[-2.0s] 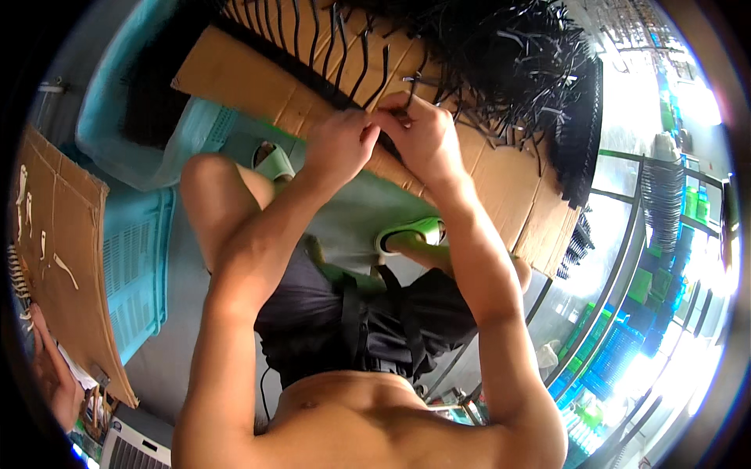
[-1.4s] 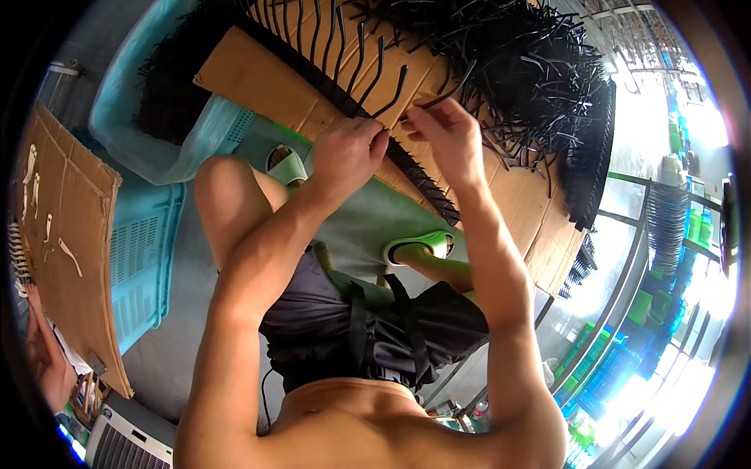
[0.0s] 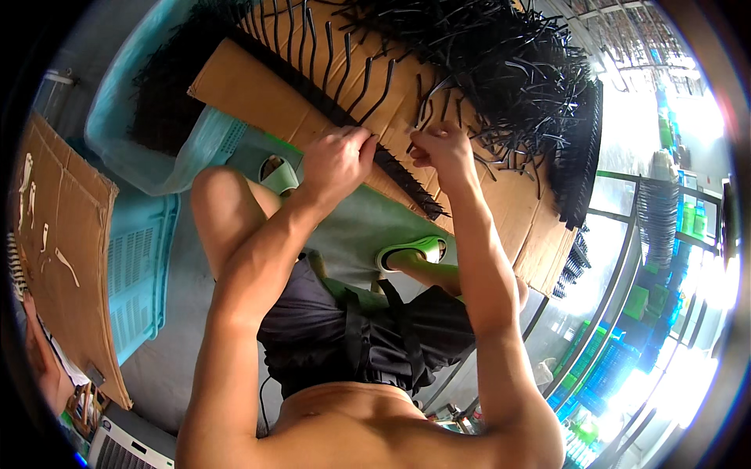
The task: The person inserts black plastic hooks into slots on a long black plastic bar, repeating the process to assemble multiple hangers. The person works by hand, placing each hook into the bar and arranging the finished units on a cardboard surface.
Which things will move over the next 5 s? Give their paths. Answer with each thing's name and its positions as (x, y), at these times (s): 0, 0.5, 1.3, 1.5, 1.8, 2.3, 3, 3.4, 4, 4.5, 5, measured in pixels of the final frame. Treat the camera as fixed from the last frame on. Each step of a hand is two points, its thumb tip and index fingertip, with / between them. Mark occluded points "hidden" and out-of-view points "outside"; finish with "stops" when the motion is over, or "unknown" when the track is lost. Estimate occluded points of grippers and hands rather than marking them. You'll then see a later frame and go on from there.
long black slotted bar: (310, 94) (310, 93) (302, 84) (302, 85) (300, 85) (299, 84) (300, 84) (301, 82) (284, 73) stops
curved black plastic hook: (365, 86) (366, 85) (356, 72) (355, 72) (351, 73) (341, 72) (344, 72) (345, 71) (315, 56) (327, 55) (325, 54)
curved black plastic hook: (385, 91) (385, 90) (375, 75) (375, 76) (371, 79) (362, 78) (365, 76) (367, 75) (335, 63) (347, 59) (345, 58)
curved black plastic hook: (421, 115) (407, 111) (385, 94) (386, 95) (382, 96) (371, 97) (374, 94) (375, 93) (343, 79) (356, 73) (353, 73)
curved black plastic hook: hidden hidden (407, 115) (423, 109) (421, 119) (394, 113) (398, 108) (398, 109) (365, 94) (379, 89) (378, 89)
curved black plastic hook: hidden hidden hidden hidden hidden (415, 127) (435, 134) (432, 132) (380, 106) (394, 102) (393, 101)
left hand: (373, 139)/(366, 137) (370, 140)/(365, 137) (376, 142)/(369, 138) (375, 142)/(368, 140) (374, 141)/(367, 143) (371, 150)/(362, 144) (384, 151)/(376, 154) (382, 151)/(375, 154) (369, 144)/(358, 144) (376, 151)/(373, 149) (375, 151)/(372, 150)
right hand: (415, 130)/(420, 131) (380, 139)/(387, 130) (412, 122)/(413, 114) (410, 114)/(409, 113) (394, 130)/(397, 128) (416, 138)/(421, 128) (404, 142)/(405, 137) (401, 144)/(401, 138) (430, 112)/(420, 95) (403, 141)/(401, 138) (399, 141)/(397, 139)

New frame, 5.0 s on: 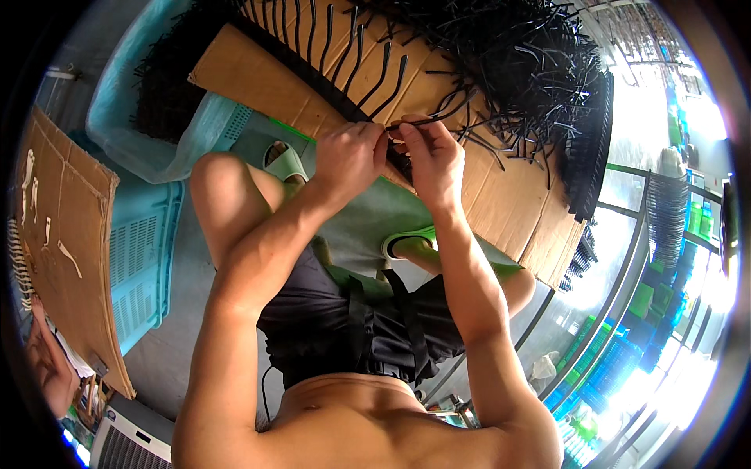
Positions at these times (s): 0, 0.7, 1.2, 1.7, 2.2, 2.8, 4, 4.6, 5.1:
long black slotted bar: (291, 60) (281, 53) (281, 53) (284, 57) (281, 50) (277, 49) (282, 52) stops
curved black plastic hook: (329, 38) (314, 30) (310, 29) (300, 29) (297, 23) hidden hidden hidden hidden
curved black plastic hook: (350, 41) (334, 34) (330, 33) (321, 34) (317, 28) hidden hidden hidden hidden
curved black plastic hook: (358, 56) (342, 49) (337, 46) (326, 49) (323, 43) (333, 43) (329, 41) (330, 38) hidden
curved black plastic hook: (384, 73) (366, 63) (362, 60) (348, 64) (345, 57) (357, 56) (352, 53) (353, 50) (342, 50)
curved black plastic hook: (399, 84) (382, 75) (377, 73) (363, 77) (359, 69) (372, 68) (366, 65) (367, 62) (355, 61)
curved black plastic hook: (437, 117) (389, 92) (385, 90) (371, 95) (368, 84) (381, 84) (375, 80) (376, 76) (365, 73)
curved black plastic hook: hidden (447, 68) (430, 99) (391, 108) (389, 98) (402, 96) (396, 95) (398, 89) (383, 87)
curved black plastic hook: hidden hidden hidden hidden (454, 112) (457, 112) (417, 108) (418, 103) (402, 98)
curved black plastic hook: hidden hidden hidden hidden hidden hidden (454, 110) (461, 140) (410, 115)
left hand: (381, 136)/(378, 135) (381, 137)/(373, 137) (382, 133)/(375, 135) (377, 144)/(370, 141) (390, 146)/(380, 137) (392, 143)/(384, 137) (401, 154)/(395, 150) (401, 151)/(394, 153) (392, 152)/(387, 149)
right hand: (405, 126)/(403, 123) (436, 69)/(446, 70) (399, 118)/(402, 120) (451, 132)/(453, 120) (474, 115)/(465, 105) (429, 124)/(428, 123) (475, 120)/(476, 112) (427, 144)/(422, 140) (401, 144)/(408, 143)

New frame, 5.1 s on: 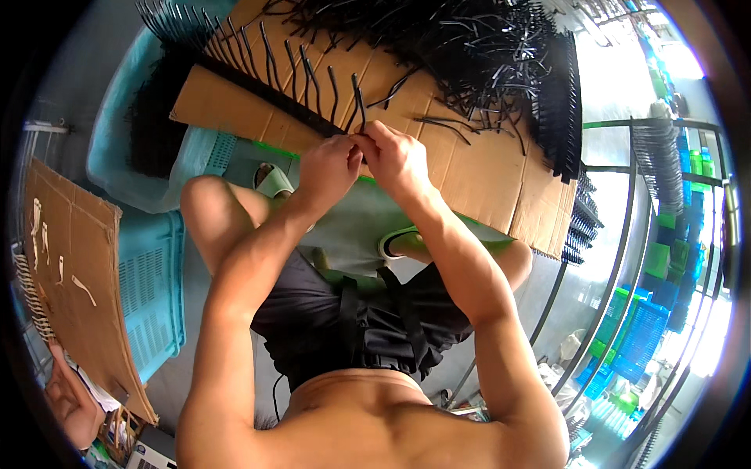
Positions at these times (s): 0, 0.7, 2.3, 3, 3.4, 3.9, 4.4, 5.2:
long black slotted bar: (243, 80) (250, 92) (247, 92) (357, 125) (538, 193) (638, 216) (643, 204) (654, 192)
curved black plastic hook: (446, 127) hidden (390, 131) (453, 126) hidden hidden hidden hidden
left hand: (356, 151)/(352, 149) (358, 136)/(350, 137) (371, 156)/(367, 152) (457, 183)/(449, 179) (497, 234)/(497, 220) (566, 154)/(570, 147) (617, 173)/(619, 167) (554, 175)/(563, 164)
right hand: (359, 140)/(366, 138) (410, 101)/(405, 96) (380, 150)/(387, 146) (433, 170)/(427, 143) (535, 194)/(526, 186) (637, 226)/(635, 221) (625, 196)/(622, 192) (601, 141)/(600, 141)

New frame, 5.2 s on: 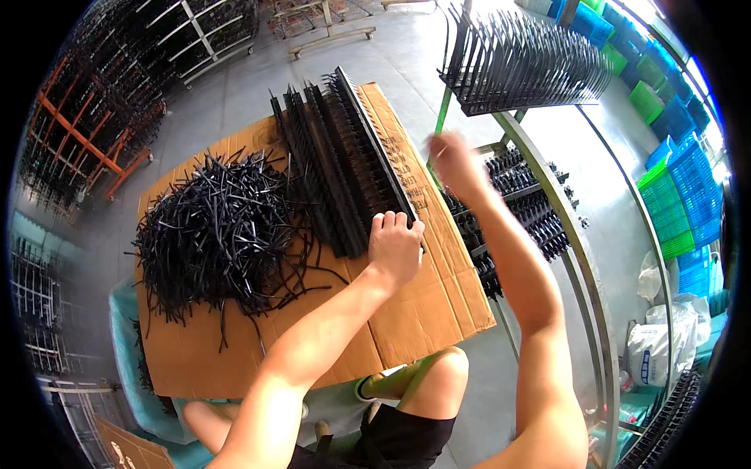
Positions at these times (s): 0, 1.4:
long black slotted bar: (378, 152) (292, 332)
left hand: (417, 247)/(416, 227) (209, 367)/(203, 362)
right hand: (435, 148)/(438, 145) (254, 363)/(267, 365)

